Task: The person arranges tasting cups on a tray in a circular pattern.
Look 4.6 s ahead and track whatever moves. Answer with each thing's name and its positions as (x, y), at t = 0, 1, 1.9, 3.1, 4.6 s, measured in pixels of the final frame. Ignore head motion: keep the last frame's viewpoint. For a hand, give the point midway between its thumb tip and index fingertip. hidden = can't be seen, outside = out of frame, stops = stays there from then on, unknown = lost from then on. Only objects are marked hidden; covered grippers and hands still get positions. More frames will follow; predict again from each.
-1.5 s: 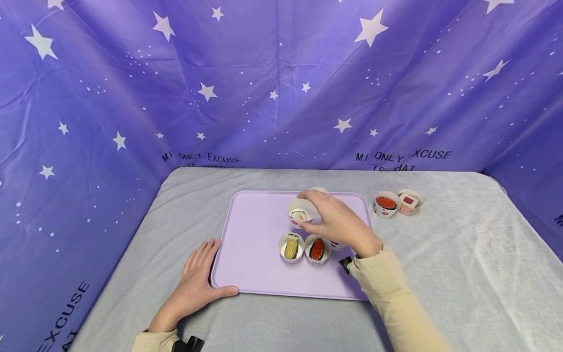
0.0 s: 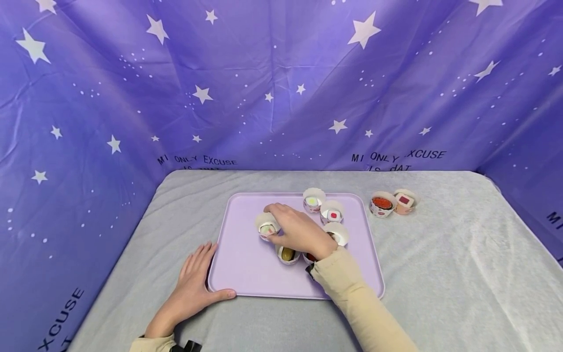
right hand: (268, 226) (274, 226) (309, 205) (371, 194) (412, 199)

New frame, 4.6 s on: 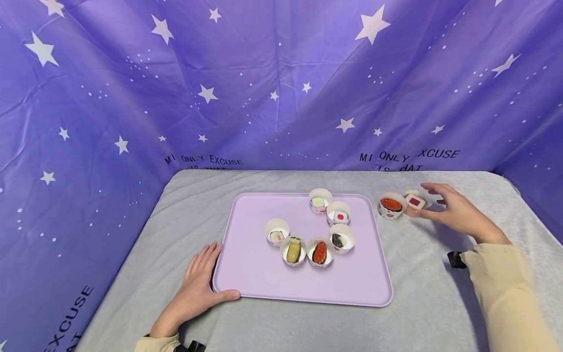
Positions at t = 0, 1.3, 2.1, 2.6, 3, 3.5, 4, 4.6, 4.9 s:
paper cup with square red-centered sushi: (414, 202) (416, 203) (426, 197) (411, 191) (388, 189) (359, 190) (333, 192) (308, 198) (300, 199)
right hand: (424, 200) (418, 201) (429, 195) (414, 189) (390, 188) (362, 189) (334, 192) (307, 198) (299, 199)

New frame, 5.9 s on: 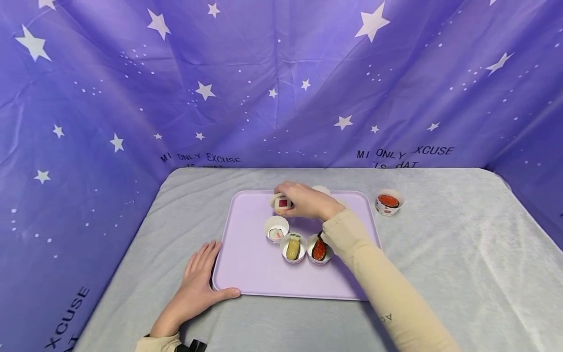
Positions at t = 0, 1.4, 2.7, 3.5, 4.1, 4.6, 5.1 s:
right hand: (280, 205) (309, 190) (365, 193) (385, 197) (389, 200) (389, 200) (387, 194)

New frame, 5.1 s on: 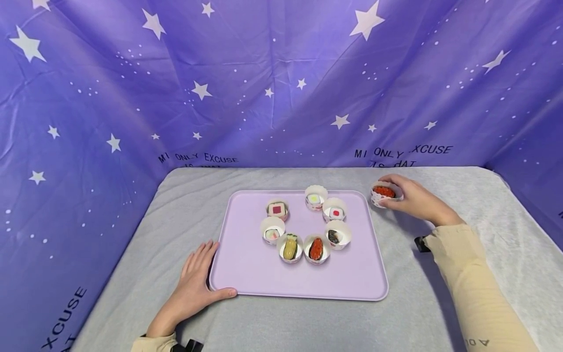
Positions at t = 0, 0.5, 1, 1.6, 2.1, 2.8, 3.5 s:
paper cup with red roe sushi: (384, 194) (372, 189) (351, 185) (323, 183) (305, 186) (294, 190) (294, 198)
right hand: (384, 193) (373, 187) (351, 184) (322, 183) (302, 186) (291, 191) (293, 193)

